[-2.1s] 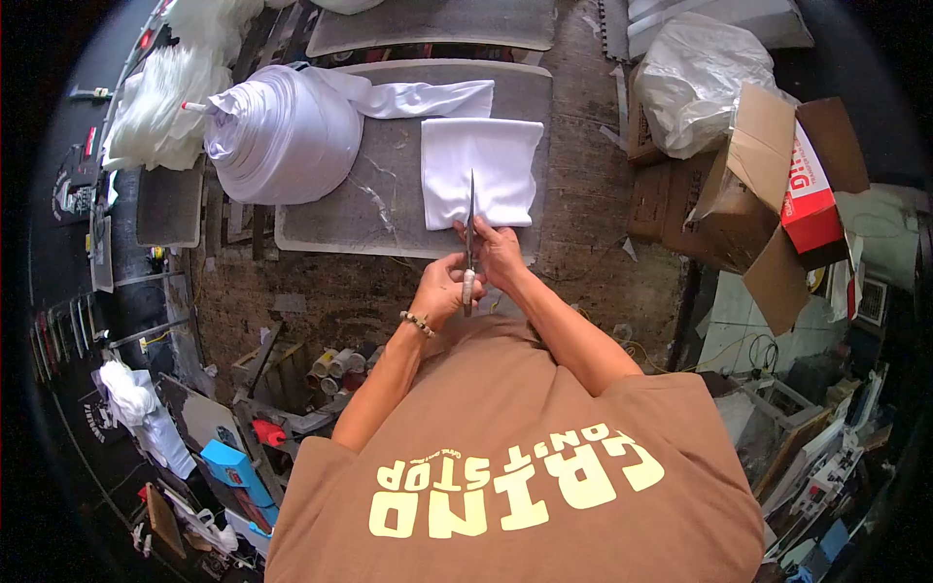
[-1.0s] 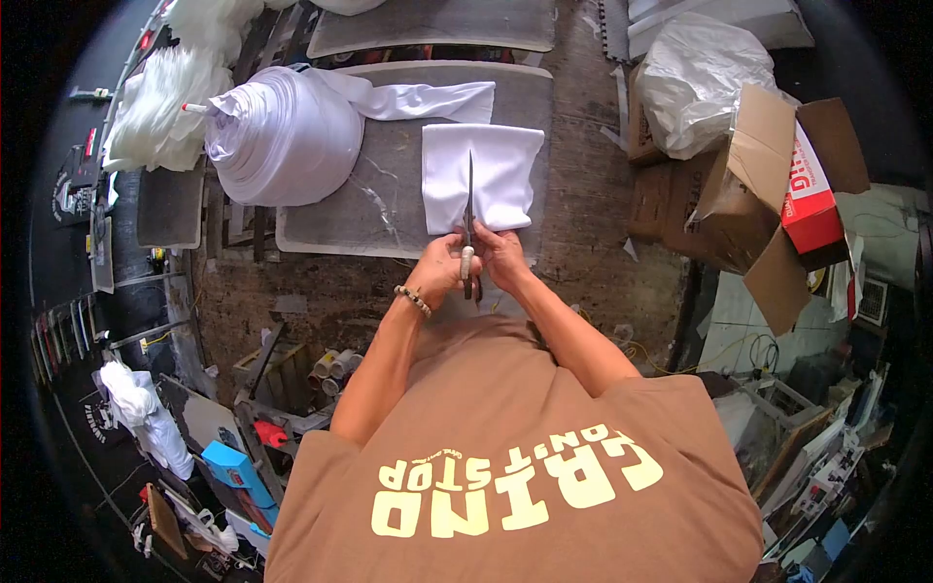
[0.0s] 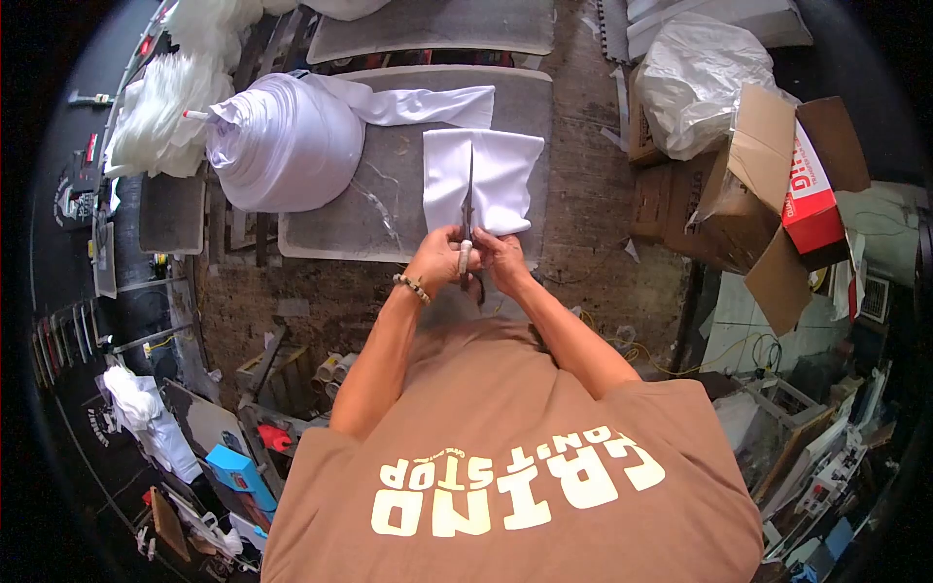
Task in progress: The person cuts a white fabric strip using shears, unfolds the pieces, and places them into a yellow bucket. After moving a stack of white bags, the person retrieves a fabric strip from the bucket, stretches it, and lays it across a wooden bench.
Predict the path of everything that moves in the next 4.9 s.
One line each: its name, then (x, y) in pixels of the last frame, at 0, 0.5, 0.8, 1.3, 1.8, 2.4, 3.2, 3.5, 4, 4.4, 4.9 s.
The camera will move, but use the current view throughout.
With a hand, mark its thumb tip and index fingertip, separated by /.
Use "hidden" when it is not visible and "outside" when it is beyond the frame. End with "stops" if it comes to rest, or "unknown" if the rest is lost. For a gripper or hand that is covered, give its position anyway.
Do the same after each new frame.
large metal shears: (468, 227) (465, 221) (465, 211) (468, 205) (463, 196) (462, 190) (465, 174) (462, 177) (465, 166) (466, 161) (429, 133)
white fabric strip: (446, 179) (445, 175) (445, 172) (447, 168) (445, 163) (444, 156) (448, 150) (448, 152) (453, 148) (453, 144) (447, 188)
left hand: (481, 253)/(473, 236) (479, 243)/(455, 223) (476, 234)/(453, 213) (480, 227)/(456, 209) (478, 218)/(452, 199) (475, 214)/(452, 193) (477, 192)/(452, 175) (473, 198)/(452, 178) (475, 185)/(452, 167) (476, 182)/(453, 163) (435, 167)/(412, 149)

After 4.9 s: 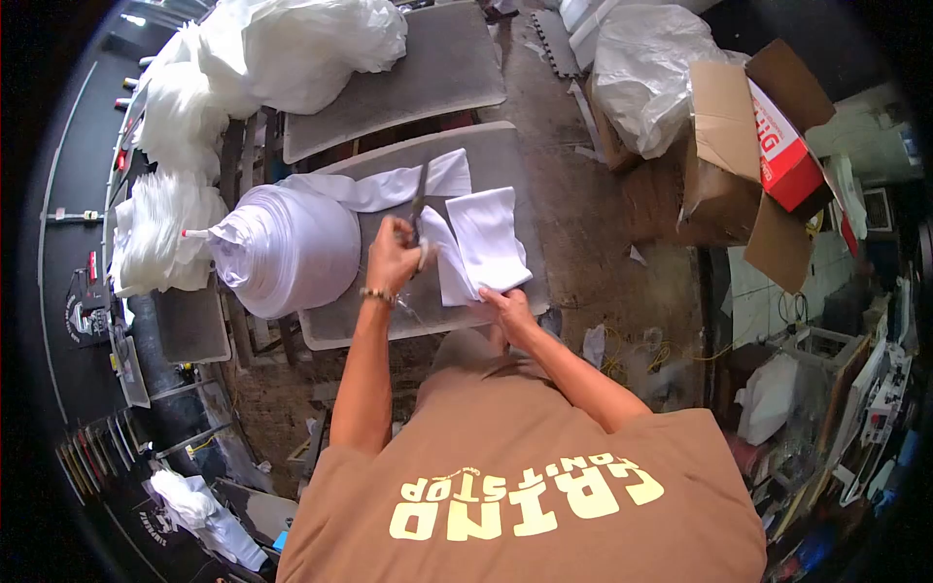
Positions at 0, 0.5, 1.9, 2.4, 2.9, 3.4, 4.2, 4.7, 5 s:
large metal shears: (417, 211) (374, 250) hidden hidden (380, 274) stops
white fabric strip: (448, 259) (433, 252) (509, 310) (603, 351) (454, 200) (681, 337) (521, 288) (665, 189) (821, 178)
white fabric strip: (488, 239) (489, 244) (489, 244) (489, 244) (489, 244) (489, 244) (529, 317) (679, 224) (831, 220)
left hand: (431, 243)/(406, 231) (393, 282)/(380, 275) (385, 371)/(377, 345) (455, 355)/(459, 318) (108, 386)/(83, 379) (357, 294)/(357, 289) (549, 248)/(528, 247) (816, 449)/(685, 329) (701, 321)/(738, 237)
right hand: (483, 281)/(479, 284) (445, 284)/(461, 274) (622, 240)/(623, 227) (734, 291)/(735, 230) (817, 169)/(814, 170) unknown

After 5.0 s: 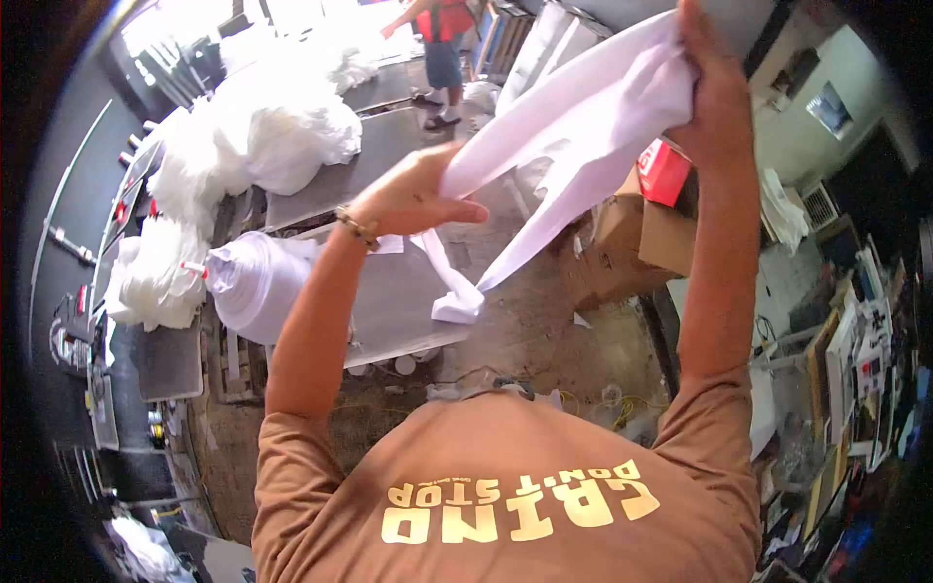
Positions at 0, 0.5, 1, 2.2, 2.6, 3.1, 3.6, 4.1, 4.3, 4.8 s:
white fabric strip: (576, 117) (760, 261) (661, 406) (708, 330) (735, 298) (733, 209) (726, 217) stops
white fabric strip: (583, 131) (762, 260) (663, 405) (707, 330) (733, 300) (732, 211) (721, 213) hidden hidden hidden
left hand: (490, 212)/(493, 158) (610, 338)/(610, 321) (682, 385)/(697, 363) (731, 313)/(733, 297) (625, 312)/(617, 308) (543, 348)/(534, 345) (553, 337)/(545, 337) (456, 324)/(451, 327) (387, 343)/(383, 341) (343, 315)/(320, 311)
right hand: (695, 18)/(661, 16) (914, 224)/(898, 202) (598, 369)/(622, 347) (718, 329)/(722, 314) (748, 271)/(753, 266) (750, 193)/(757, 197) (690, 299)/(689, 294) (639, 332)/(639, 335) (604, 335)/(603, 336) (428, 265)/(424, 250)

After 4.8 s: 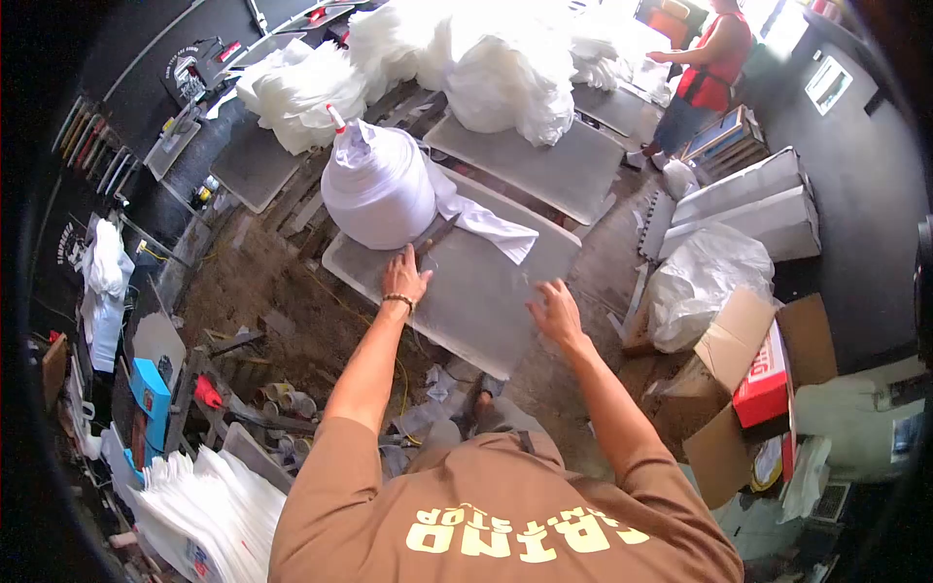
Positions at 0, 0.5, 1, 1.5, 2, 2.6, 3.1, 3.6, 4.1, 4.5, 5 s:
large metal shears: (424, 248) (465, 278) (456, 292) (456, 292) (456, 292) (456, 292) (456, 292) (456, 292) (456, 292) (454, 293) (441, 304)
long white fabric strip: (493, 229) (483, 216) (392, 61) (426, 138) (367, 45) (486, 107) (411, 255) (478, 269) (533, 193) (517, 258) (564, 292)
left hand: (426, 269)/(411, 249) (460, 291)/(449, 271) (378, 94)/(374, 47) (308, 269)/(308, 256) (265, 45)/(275, 25) (327, 210)/(318, 213) (212, 106)/(225, 99) (349, 24)/outside (444, 106)/(448, 102) (452, 308)/(452, 290) (429, 330)/(433, 309)
right hand: (531, 300)/(539, 285) (522, 221)/(528, 212) (412, 49)/(413, 44) outside (415, 2)/outside (822, 81)/(825, 79) (679, 341)/(678, 337) (663, 382)/(673, 380) (569, 243)/(559, 243) (583, 245)/(575, 250) (640, 325)/(631, 313)

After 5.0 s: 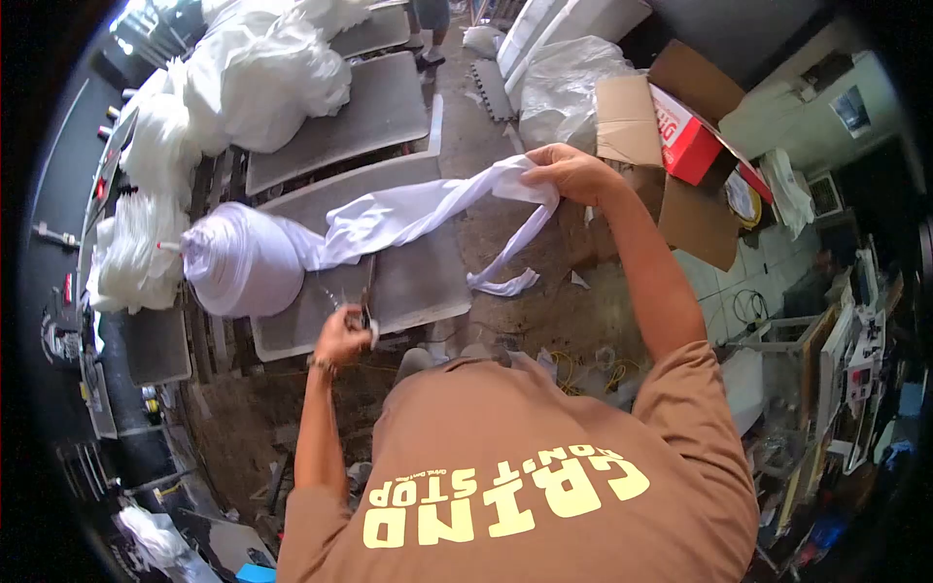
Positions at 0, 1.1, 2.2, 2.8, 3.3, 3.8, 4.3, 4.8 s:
large metal shears: (366, 302) (449, 181) (515, 245) (519, 241) (491, 245) (80, 250) (85, 287) (252, 239)
long white fabric strip: (437, 204) (563, 151) (490, 237) (508, 238) (493, 229) (357, 116) (363, 167) (323, 216)
left hand: (374, 330)/(363, 312) (496, 242)/(470, 189) (543, 306)/(524, 246) (556, 308)/(538, 252) (534, 315)/(507, 250) (81, 279)/(81, 245) (91, 323)/(104, 288) (281, 339)/(262, 255)
right hand: (525, 174)/(511, 171) (612, 171)/(606, 179) (528, 197)/(534, 196) (528, 191)/(514, 197) (503, 213)/(498, 207) (533, 160)/(532, 155) (578, 166)/(573, 169) (347, 251)/(332, 226)

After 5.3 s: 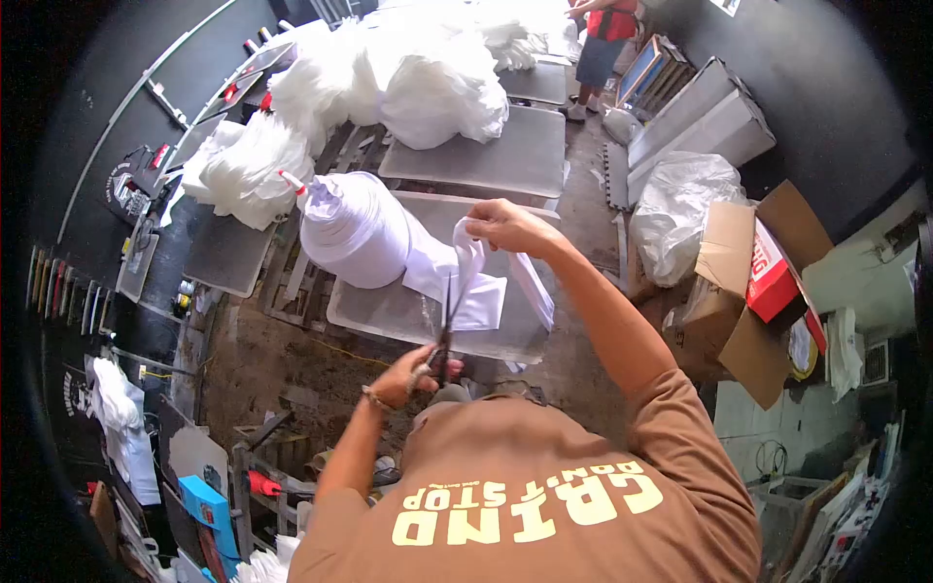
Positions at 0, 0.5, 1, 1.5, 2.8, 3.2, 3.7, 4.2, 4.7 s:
large metal shears: (445, 338) (480, 279) (467, 282) (452, 286) (254, 215) (374, 272) (413, 278) (406, 290) hidden
long white fabric strip: (469, 255) (493, 250) (494, 265) (475, 282) (561, 298) (627, 259) (625, 167) (756, 368) (754, 246)
left hand: (435, 371)/(447, 343) (483, 333)/(493, 295) (464, 347)/(478, 299) (445, 347)/(465, 308) (265, 235)/(255, 217) (361, 304)/(360, 288) (416, 308)/(416, 290) (636, 272)/(637, 270) (599, 127)/(605, 116)
right hand: (468, 225)/(471, 227) (501, 238)/(510, 249) (494, 251)/(490, 253) (480, 262)/(484, 274) (605, 245)/(604, 249) (744, 167)/(742, 160) unknown

